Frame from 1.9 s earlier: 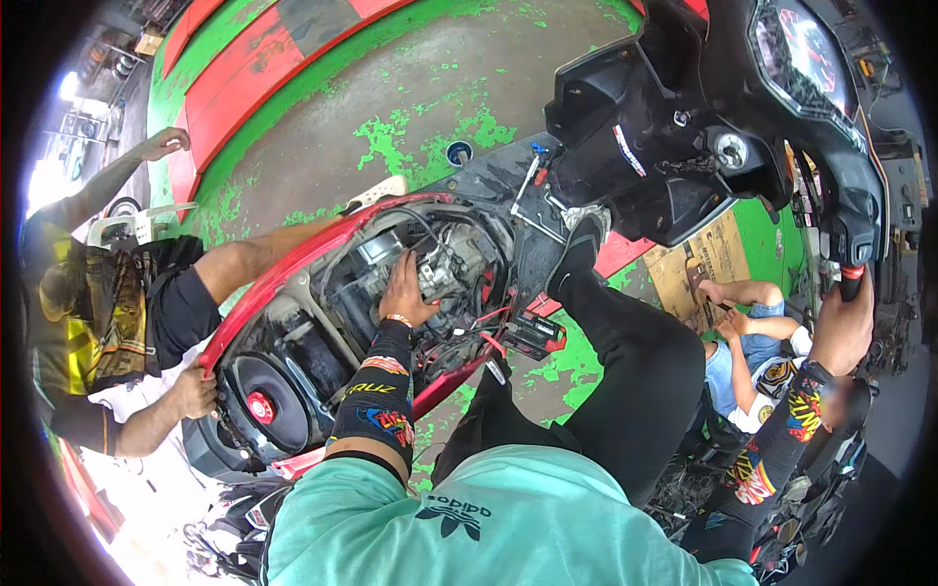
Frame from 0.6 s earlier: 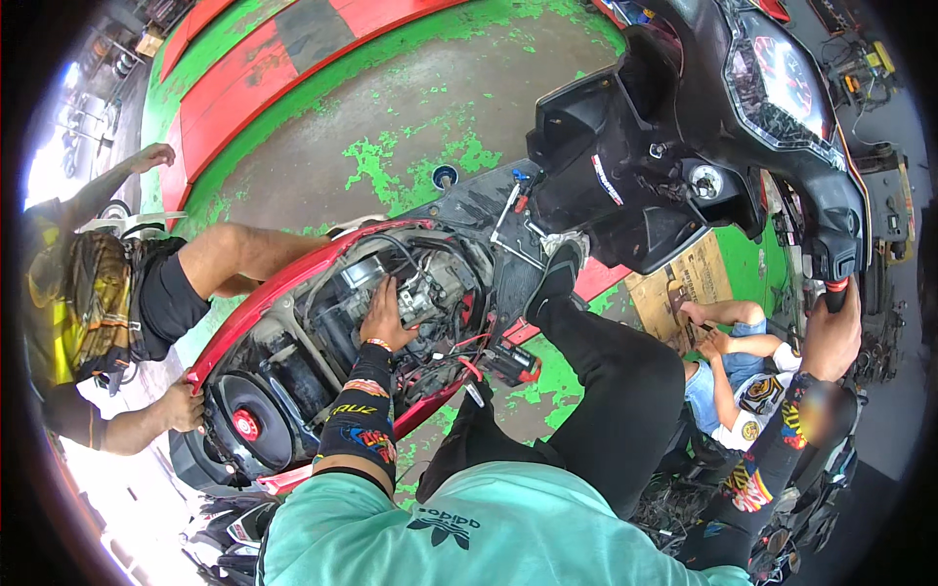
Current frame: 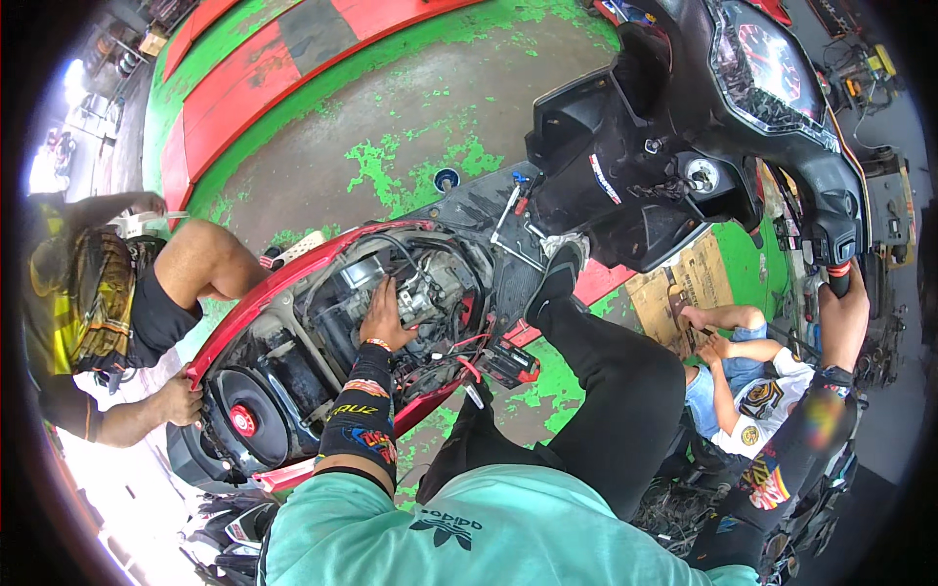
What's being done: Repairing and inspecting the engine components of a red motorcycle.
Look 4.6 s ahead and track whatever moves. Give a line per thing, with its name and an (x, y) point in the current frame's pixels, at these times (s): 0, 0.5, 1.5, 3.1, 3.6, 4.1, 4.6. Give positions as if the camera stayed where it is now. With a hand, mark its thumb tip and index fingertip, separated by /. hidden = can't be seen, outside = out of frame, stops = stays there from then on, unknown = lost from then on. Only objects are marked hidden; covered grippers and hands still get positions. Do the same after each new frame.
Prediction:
black throttle grip with red collar: (838, 283) (837, 288) (832, 302) (835, 274) (799, 330) (801, 316) (794, 314)
right hand: (834, 286)/(848, 255) (830, 294)/(849, 269) (612, 243)/(601, 194) (819, 289)/(838, 241) (779, 339)/(818, 303) (776, 320)/(818, 291) (770, 323)/(809, 285)

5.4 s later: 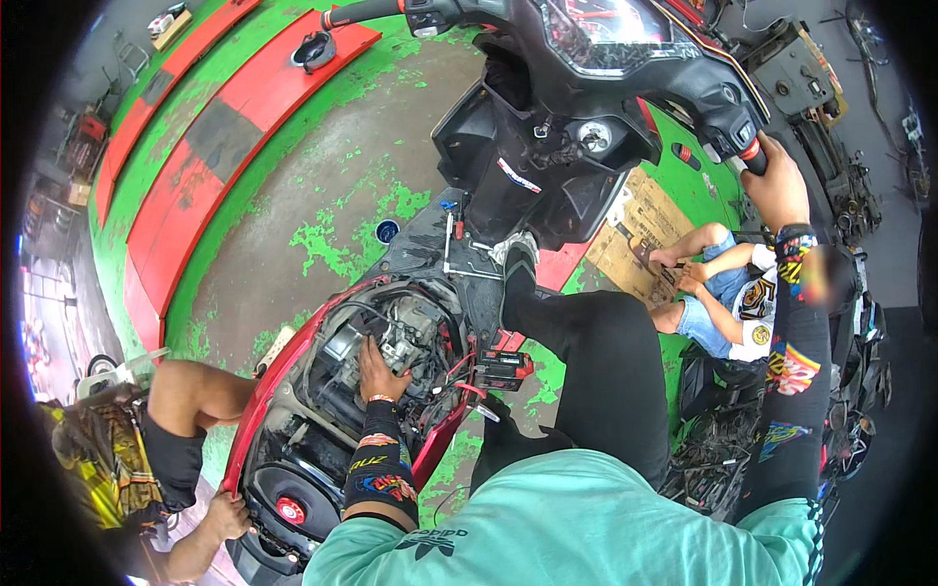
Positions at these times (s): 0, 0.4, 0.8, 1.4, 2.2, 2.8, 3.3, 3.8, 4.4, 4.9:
black throttle grip with red collar: (756, 161) (769, 160) (752, 179) (757, 178) (756, 193) (754, 182) (758, 184) (765, 177) (757, 177) (762, 184)
right hand: (753, 174)/(757, 127) (769, 172)/(772, 128) (748, 196)/(763, 144) (755, 191)/(760, 153) (753, 207)/(764, 165) (755, 195)/(763, 157) (760, 190)/(770, 159) (765, 178)/(777, 151) stops

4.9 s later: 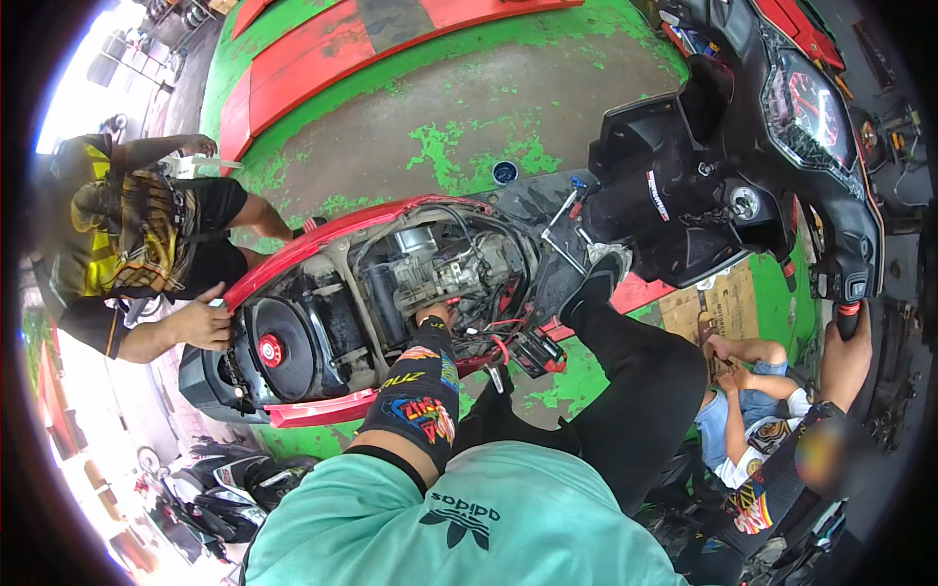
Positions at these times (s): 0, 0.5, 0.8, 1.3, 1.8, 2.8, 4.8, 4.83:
left hand: (432, 302)/(438, 300) (442, 304)/(441, 301) (443, 295)/(450, 294) (451, 299)/(448, 301) (453, 300)/(457, 299) (438, 302)/(448, 301) (438, 301)/(438, 298) (439, 301)/(440, 298)

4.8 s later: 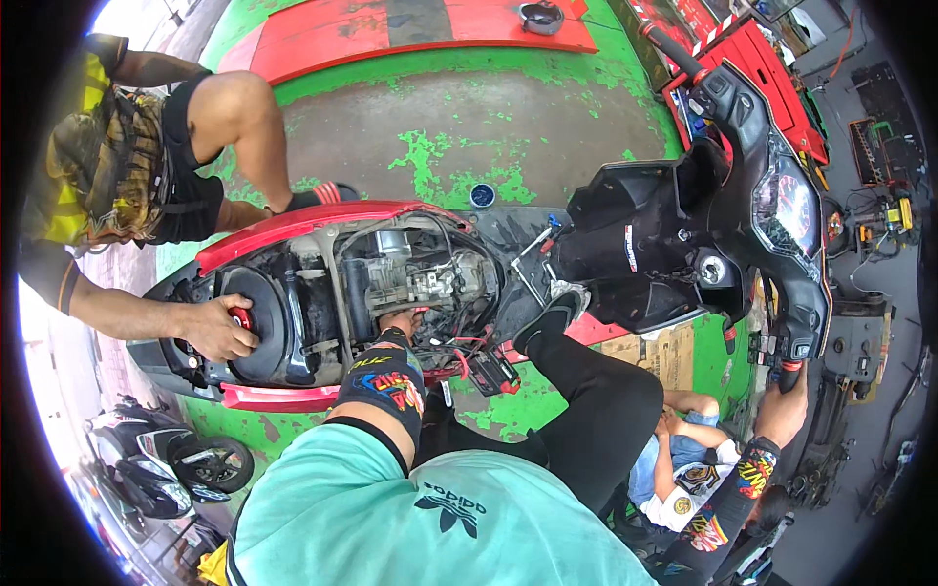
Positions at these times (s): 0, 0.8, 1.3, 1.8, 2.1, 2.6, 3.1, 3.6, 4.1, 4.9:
right hand: (781, 387)/(805, 359) (782, 386)/(807, 361) (789, 384)/(813, 357) (775, 384)/(775, 388) (780, 384)/(785, 389) (780, 386)/(784, 388) stops

